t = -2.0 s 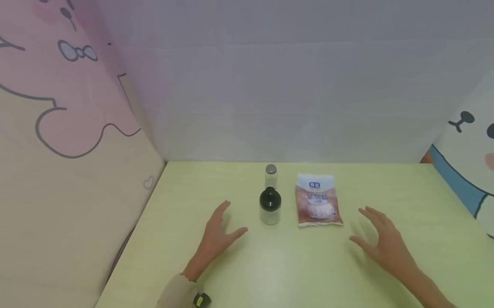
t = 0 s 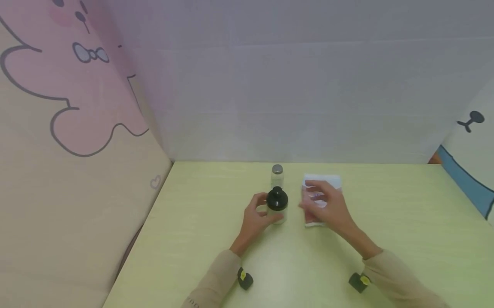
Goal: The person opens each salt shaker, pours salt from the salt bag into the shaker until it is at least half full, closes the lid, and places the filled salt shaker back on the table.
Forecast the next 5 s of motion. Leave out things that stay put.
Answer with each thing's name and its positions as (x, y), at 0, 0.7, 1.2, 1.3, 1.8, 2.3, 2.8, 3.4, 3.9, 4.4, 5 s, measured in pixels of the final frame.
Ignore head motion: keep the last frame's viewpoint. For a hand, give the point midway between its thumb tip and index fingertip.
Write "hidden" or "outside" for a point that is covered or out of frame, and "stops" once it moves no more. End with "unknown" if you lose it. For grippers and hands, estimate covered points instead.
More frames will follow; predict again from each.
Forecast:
right hand: (303, 193) (275, 198) (274, 200) (275, 199) (281, 198) (274, 198) stops

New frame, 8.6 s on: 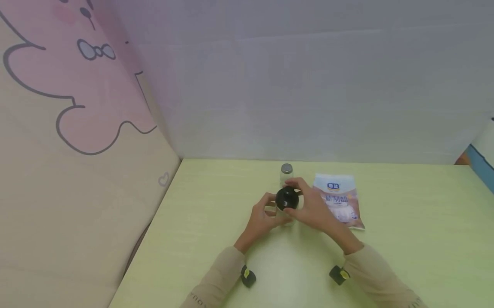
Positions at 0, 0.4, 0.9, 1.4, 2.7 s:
black round jar lid: (287, 198) (287, 197) (292, 198) (300, 208) (334, 232)
right hand: (284, 196) (284, 195) (288, 196) (295, 207) (330, 234)

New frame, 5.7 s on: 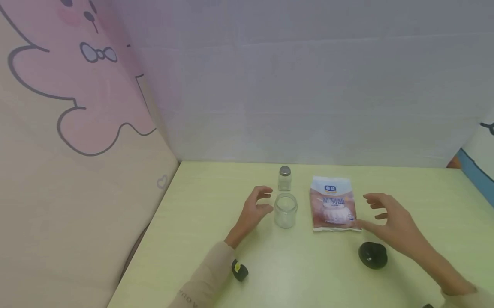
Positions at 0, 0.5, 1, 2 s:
left hand: (270, 198) (266, 186) (268, 179) (277, 184)
right hand: (359, 209) (343, 189) (320, 178) (282, 179)

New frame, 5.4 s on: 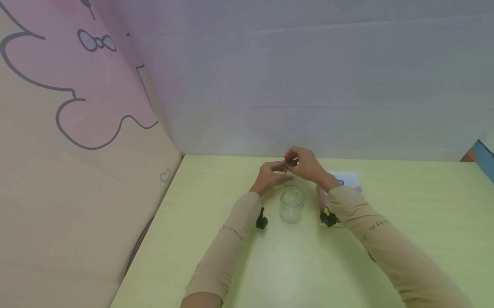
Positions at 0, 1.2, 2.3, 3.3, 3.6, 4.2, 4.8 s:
small silver shaker cap: (292, 163) (291, 165) (293, 163) (294, 161) (296, 163) (307, 169) (329, 184)
right hand: (286, 163) (285, 164) (287, 164) (288, 162) (291, 164) (301, 170) (322, 185)

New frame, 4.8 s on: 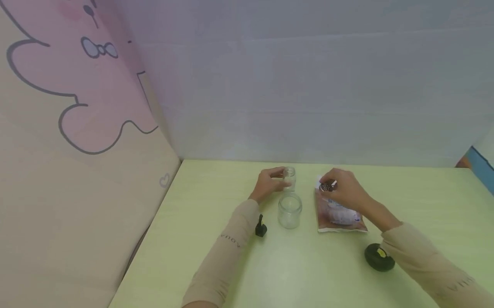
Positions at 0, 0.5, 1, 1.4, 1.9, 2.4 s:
small silver shaker cap: (326, 187) (344, 201) (364, 218) (377, 228) (381, 235) (383, 238)
left hand: (288, 176) (288, 176) (288, 176) (289, 176) (289, 163) (311, 162)
right hand: (320, 189) (337, 204) (355, 219) (371, 232) (376, 237) (374, 223)

